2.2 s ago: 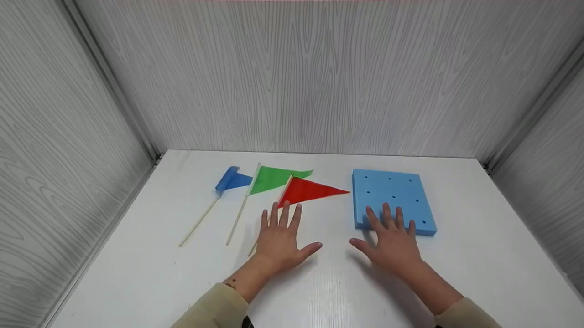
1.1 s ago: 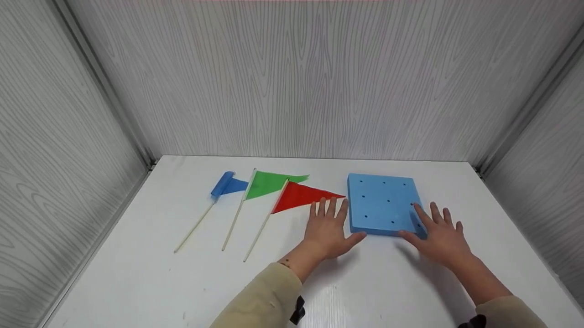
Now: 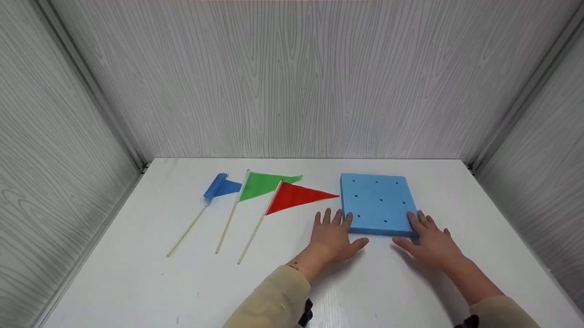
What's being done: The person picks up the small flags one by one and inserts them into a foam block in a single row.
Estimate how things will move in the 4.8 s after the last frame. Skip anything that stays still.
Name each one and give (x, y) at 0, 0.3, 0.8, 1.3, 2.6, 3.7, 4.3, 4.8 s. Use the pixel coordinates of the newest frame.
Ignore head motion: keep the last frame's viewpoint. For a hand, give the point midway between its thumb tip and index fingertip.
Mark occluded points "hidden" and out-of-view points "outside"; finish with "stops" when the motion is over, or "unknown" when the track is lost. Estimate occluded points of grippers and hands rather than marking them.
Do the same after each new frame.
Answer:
blue foam block with holes: (381, 203) (375, 205) (357, 210) (342, 214) (326, 224) stops

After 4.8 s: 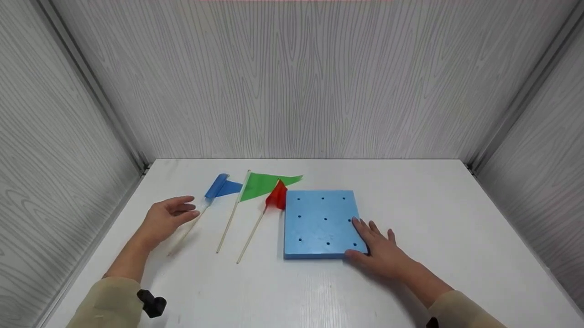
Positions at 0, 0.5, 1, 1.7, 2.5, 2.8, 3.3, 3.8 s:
small blue flag: (213, 198) (213, 198) (213, 198) (209, 196) (207, 189) (213, 176) (230, 148) (273, 136)
left hand: (194, 201) (193, 215) (196, 219) (193, 217) (190, 206) (196, 195) (224, 176) (274, 172)

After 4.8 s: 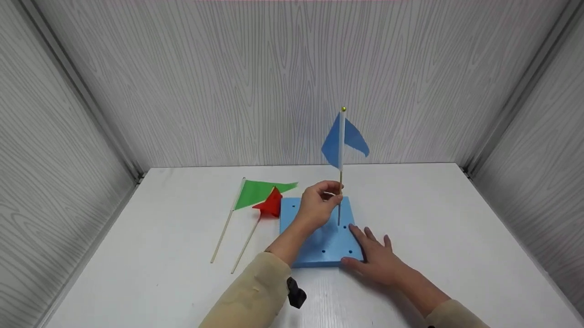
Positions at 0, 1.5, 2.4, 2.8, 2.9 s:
small blue flag: (341, 158) (356, 170) (354, 172) (362, 172) (362, 172)
left hand: (339, 187) (348, 196) (347, 198) (337, 194) (332, 193)

